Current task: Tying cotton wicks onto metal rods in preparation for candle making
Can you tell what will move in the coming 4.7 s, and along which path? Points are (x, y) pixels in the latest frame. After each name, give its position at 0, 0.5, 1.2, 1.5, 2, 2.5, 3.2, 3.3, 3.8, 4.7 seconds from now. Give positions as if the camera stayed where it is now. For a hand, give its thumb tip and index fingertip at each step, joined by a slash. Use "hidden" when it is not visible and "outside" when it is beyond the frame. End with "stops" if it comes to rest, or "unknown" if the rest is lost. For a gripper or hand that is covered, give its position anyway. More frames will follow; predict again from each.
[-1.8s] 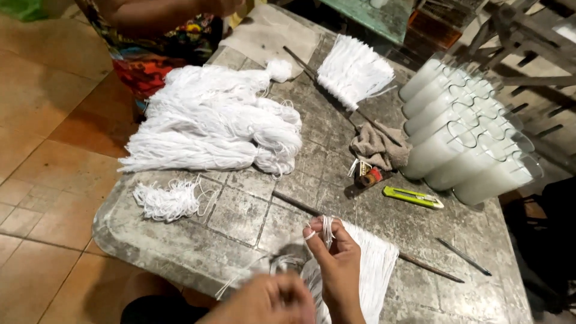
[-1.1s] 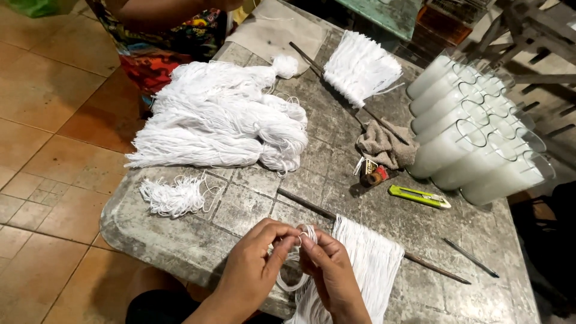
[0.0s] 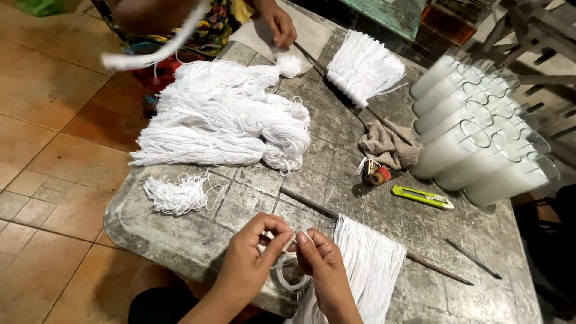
metal rod hung with white wicks: (373, 236) (373, 236) (373, 236) (373, 236) (373, 236) (373, 236) (373, 236) (373, 236) (379, 234) (326, 251)
thin bundle of looped white wicks: (292, 257) (291, 258) (290, 258) (291, 257) (296, 258) (298, 254) (330, 245) (335, 245) (423, 319) (405, 302)
left hand: (289, 236)/(288, 237) (275, 230)/(273, 231) (270, 224)/(268, 226) (266, 224)/(260, 219) (287, 256)/(284, 252) (287, 230)/(300, 216) (304, 249)/(307, 262) (305, 246)/(306, 260) (338, 226)/(346, 212) (257, 233)/(263, 218)
right hand: (301, 234)/(297, 252) (299, 236)/(297, 250) (290, 240)/(293, 246) (292, 240)/(298, 244) (295, 252)/(286, 242) (299, 246)/(292, 239) (362, 235)/(347, 231) (373, 237)/(363, 237) outside (460, 282)/(445, 276)

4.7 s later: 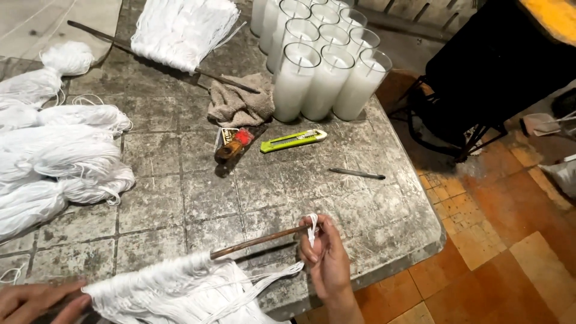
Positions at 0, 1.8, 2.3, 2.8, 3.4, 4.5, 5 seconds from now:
metal rod hung with white wicks: (198, 259) (222, 218) (233, 212) stops
small tangled clump of short white strings: outside outside outside outside outside (11, 305) (53, 281)
left hand: (83, 302)/(81, 280) (179, 235)/(172, 221) (174, 250)/(176, 243) outside outside outside (63, 296)/(39, 274)

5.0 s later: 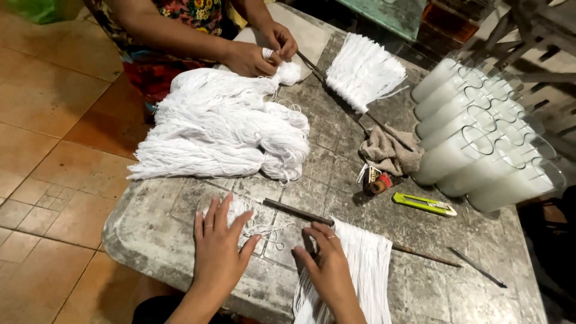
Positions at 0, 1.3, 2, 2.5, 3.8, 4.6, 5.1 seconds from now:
small tangled clump of short white strings: (239, 219) (252, 213) (346, 265) (291, 204) (197, 199) (176, 192) (176, 192)
single white cotton string: hidden hidden hidden (354, 221) hidden (364, 98) (309, 23)
left hand: (258, 235)/(251, 211) (244, 231)/(250, 214) (349, 222)/(324, 226) (315, 182)/(301, 185) (205, 212)/(215, 191) outside/(395, 45) outside/(297, 36)
right hand: (298, 248)/(304, 231) (320, 235)/(323, 236) (402, 238)/(401, 212) (382, 233)/(376, 239) unknown

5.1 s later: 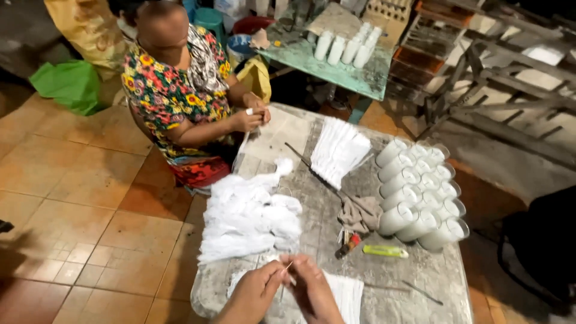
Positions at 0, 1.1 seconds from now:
left hand: (282, 273)/(284, 282) (232, 276)/(239, 288)
right hand: (295, 260)/(291, 262) (427, 281)/(429, 284)

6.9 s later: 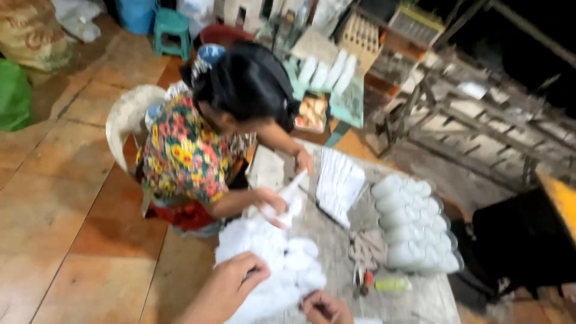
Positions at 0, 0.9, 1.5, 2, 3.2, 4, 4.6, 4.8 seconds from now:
left hand: (267, 274)/(262, 278) outside outside outside outside outside outside outside
right hand: (306, 306)/(306, 311) outside outside outside outside outside outside outside

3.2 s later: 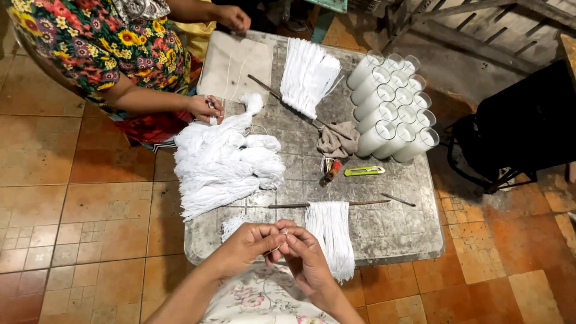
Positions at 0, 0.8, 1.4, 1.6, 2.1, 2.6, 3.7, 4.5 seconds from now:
single white cotton string: (283, 234) (274, 242) (304, 201) (302, 213) (293, 220) hidden (315, 210) (341, 208)
left hand: (284, 239)/(287, 249) (288, 232)/(282, 245) (251, 213)/(252, 208) (257, 230)/(259, 219) (245, 211)/(245, 209) (305, 217)/(309, 210) (326, 209)/(327, 206) (340, 212)/(335, 210)
right hand: (288, 239)/(285, 235) (285, 227)/(285, 227) (370, 201)/(372, 203) (376, 202)/(377, 203) (352, 214)/(354, 216) (393, 256)/(387, 228) (337, 214)/(337, 211) (338, 210)/(339, 206)

